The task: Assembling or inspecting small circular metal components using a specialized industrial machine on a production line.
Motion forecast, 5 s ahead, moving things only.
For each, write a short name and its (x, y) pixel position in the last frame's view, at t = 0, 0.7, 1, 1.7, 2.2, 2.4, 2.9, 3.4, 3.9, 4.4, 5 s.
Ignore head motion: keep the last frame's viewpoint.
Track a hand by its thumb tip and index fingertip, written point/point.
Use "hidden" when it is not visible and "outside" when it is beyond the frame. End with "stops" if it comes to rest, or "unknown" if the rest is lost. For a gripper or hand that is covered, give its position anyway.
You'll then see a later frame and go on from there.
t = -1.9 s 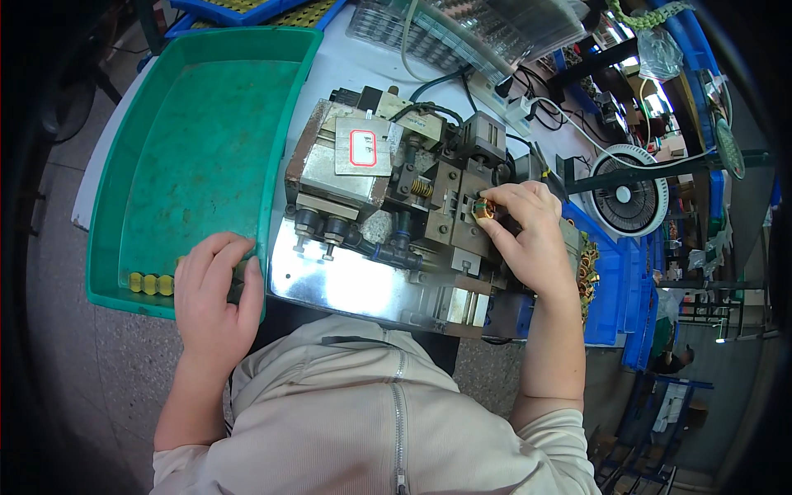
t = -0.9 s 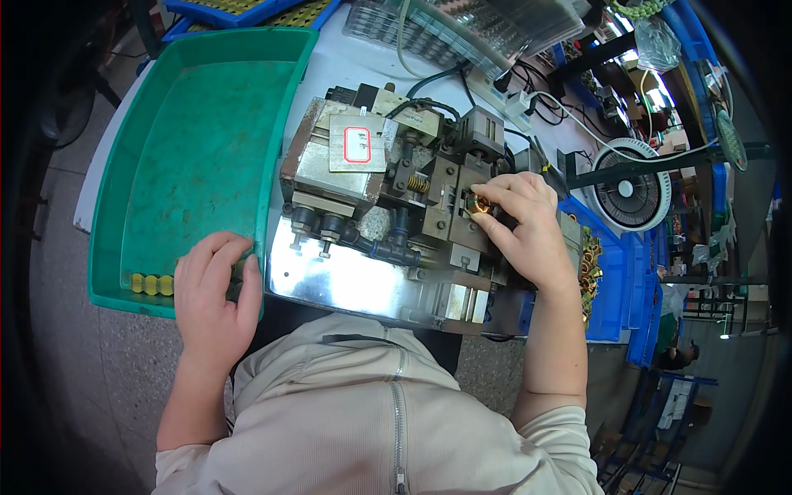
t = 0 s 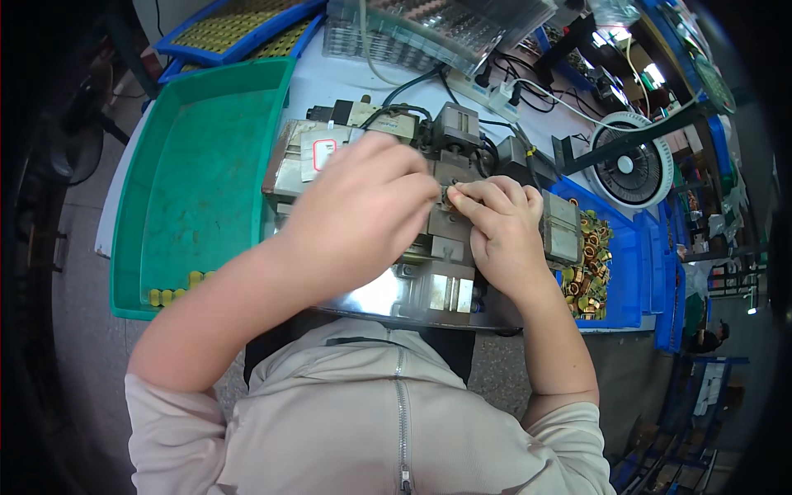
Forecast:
small brass-capped copper coil component: (450, 196) (471, 202) (499, 182) (476, 225) (383, 204) (185, 192) hidden hidden hidden hidden (141, 296)
small brass-capped copper coil component: hidden hidden hidden (600, 269) (598, 270) (605, 273) (607, 272) (607, 275) (608, 276) (596, 239) (482, 244)
left hand: (415, 204)/(425, 192) (444, 200)/(451, 187) (467, 189)/(478, 169) (442, 236)/(463, 209) (365, 227)/(381, 179) (203, 212)/(211, 176) (141, 278)/(145, 275) (140, 284)/(144, 290) (141, 290)/(146, 295) (187, 229)/(190, 210) (370, 274)/(381, 253)
right hand: (484, 221)/(457, 191) (584, 287)/(590, 281) (572, 275)/(582, 275) (593, 276)/(593, 274) (607, 275)/(606, 268) (609, 278)/(609, 267) (613, 277)/(613, 267) (615, 278)/(613, 268) (615, 279)/(614, 268) (589, 243)/(599, 223) (496, 258)/(477, 208)

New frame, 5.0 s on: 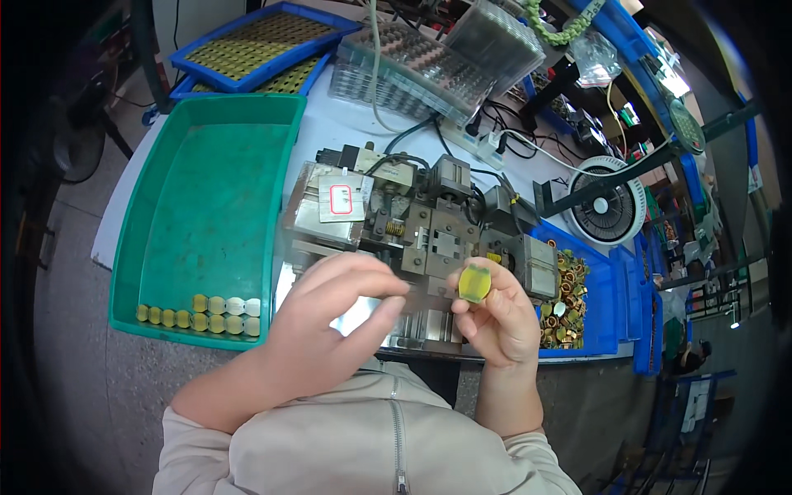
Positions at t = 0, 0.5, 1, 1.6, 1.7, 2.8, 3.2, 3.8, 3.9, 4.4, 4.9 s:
small brass-capped copper coil component: (474, 283) (463, 245) (462, 241) (454, 241) (454, 241) (453, 240) (450, 240) (445, 245) (443, 246) (441, 243) (461, 245)
left hand: (382, 307)/(394, 289) (267, 299)/(268, 272) stops
right hand: (486, 295)/(471, 253) (468, 258)/(471, 232) (471, 256)/(468, 233) (466, 256)/(460, 236) unknown

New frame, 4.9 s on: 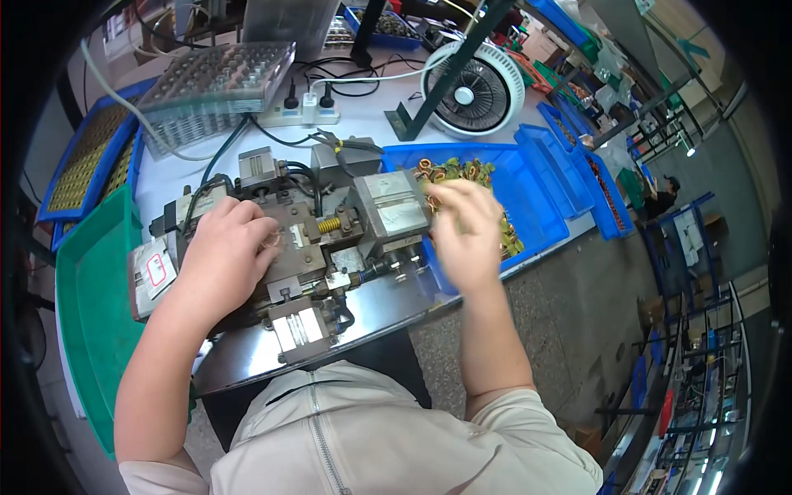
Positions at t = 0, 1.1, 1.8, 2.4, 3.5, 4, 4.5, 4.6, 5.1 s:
small brass-capped copper coil component: (272, 239) (240, 285) (106, 344) (136, 404) stops
small brass-capped copper coil component: hidden (498, 225) (539, 224) hidden (302, 221) (303, 224) (296, 228) stops
left hand: (266, 249)/(269, 232) (234, 310)/(248, 269) (121, 359)/(115, 329) (139, 417)/(139, 406) (143, 353)/(132, 333) (155, 348)/(145, 329) (159, 350)/(150, 331) stops
right hand: (443, 216)/(427, 193) (489, 229)/(498, 220) (525, 211)/(529, 208) (534, 202)/(533, 201) (314, 232)/(301, 208) (315, 232)/(297, 212) (309, 235)/(290, 217) (308, 236)/(289, 218) (301, 236)/(286, 220)

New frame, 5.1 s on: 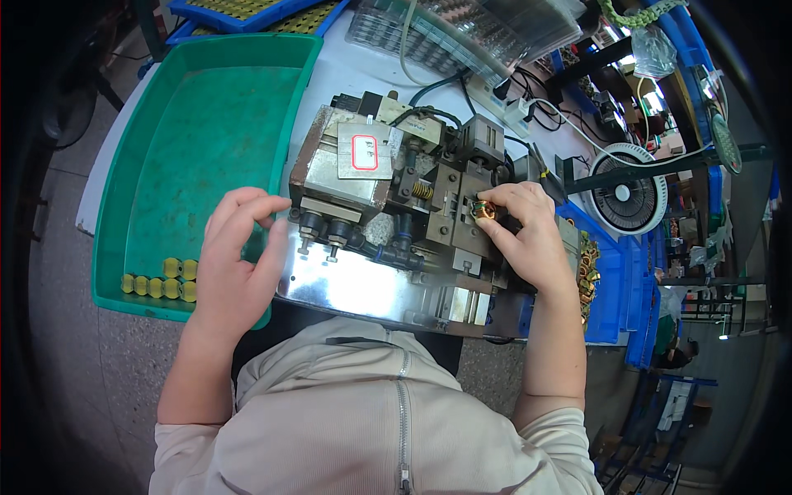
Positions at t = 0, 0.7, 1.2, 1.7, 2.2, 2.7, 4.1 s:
left hand: (279, 233)/(285, 205) (277, 233)/(282, 206) (380, 227)/(403, 205) (466, 215)/(474, 204) (465, 212)/(474, 201) (463, 213)/(470, 202) (466, 215)/(469, 205)
right hand: (487, 222)/(485, 200) (495, 231)/(479, 208) (494, 233)/(475, 206) (604, 295)/(609, 280) (574, 276)/(582, 268) (581, 277)/(590, 271) (588, 284)/(596, 279)

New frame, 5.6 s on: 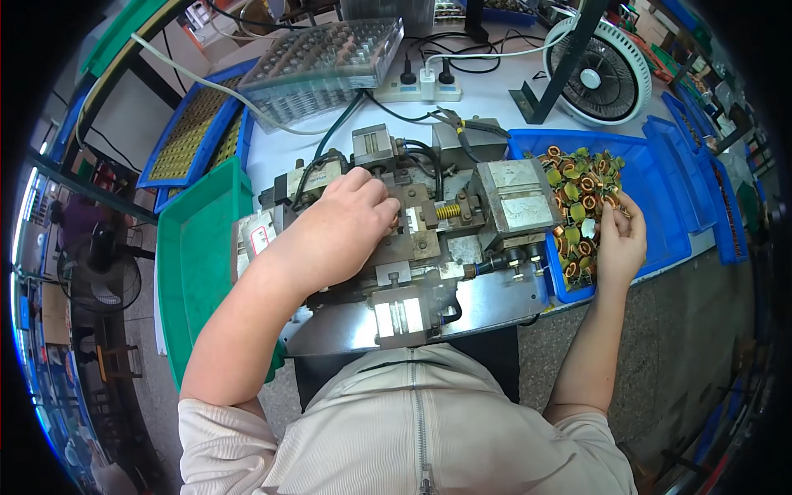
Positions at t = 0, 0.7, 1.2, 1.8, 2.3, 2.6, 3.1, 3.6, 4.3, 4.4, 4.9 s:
small brass-capped copper coil component: hidden (334, 229) (338, 241) (341, 245) (219, 283) (185, 314) (210, 354) stops
small brass-capped copper coil component: (613, 202) (615, 204) (616, 203) (619, 209) (617, 212) (615, 204) (650, 203) (670, 197) (641, 172) (634, 167) (416, 207)
left hand: (383, 225)/(388, 211) (318, 244)/(334, 206) (331, 258)/(350, 221) (343, 268)/(346, 227) (221, 303)/(214, 260) (191, 322)/(186, 303) (213, 363)/(214, 349) (215, 366)/(221, 355) (217, 364)/(223, 356) (218, 364)/(223, 355) (211, 325)/(206, 309)
right hand: (607, 208)/(617, 196) (614, 209)/(623, 195) (614, 209)/(619, 195) (610, 207)/(623, 194) (605, 213)/(617, 198) (604, 208)/(615, 194) (639, 198)/(646, 193) (661, 200)/(671, 192) (633, 177)/(645, 164) (625, 177)/(638, 161) (430, 219)/(417, 190)

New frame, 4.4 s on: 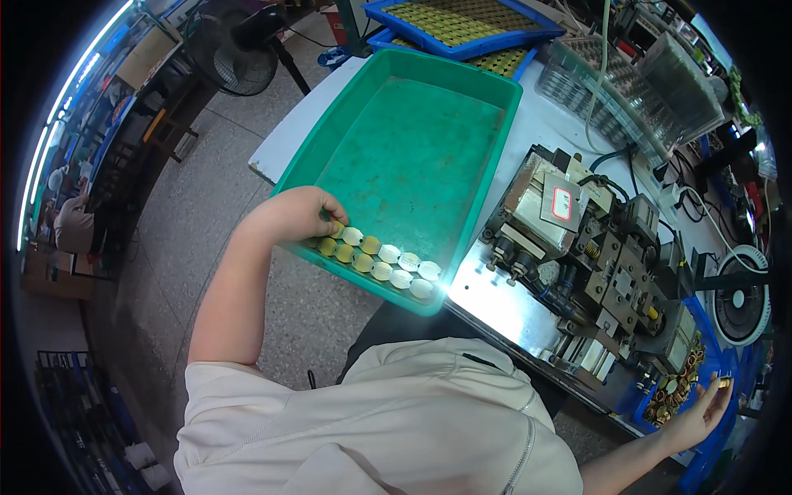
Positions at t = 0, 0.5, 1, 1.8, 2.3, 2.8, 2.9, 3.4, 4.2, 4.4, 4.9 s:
small brass-capped copper coil component: (724, 382) (639, 290) (640, 286) (632, 287) (630, 284) (629, 285) (629, 284) (620, 285) (626, 286) (637, 274) (399, 133)
left hand: (326, 231)/(336, 226) (395, 202)/(408, 183) (461, 222)/(477, 205) unknown
right hand: (719, 384)/(727, 381) (639, 306)/(650, 282) (639, 300)/(645, 275) (634, 301)/(637, 279) (631, 297)/(632, 274) (630, 299)/(630, 276) (637, 298)/(636, 273) (627, 307)/(624, 278) (676, 404)/(682, 396) (664, 381)/(671, 380) (664, 390)/(669, 386)

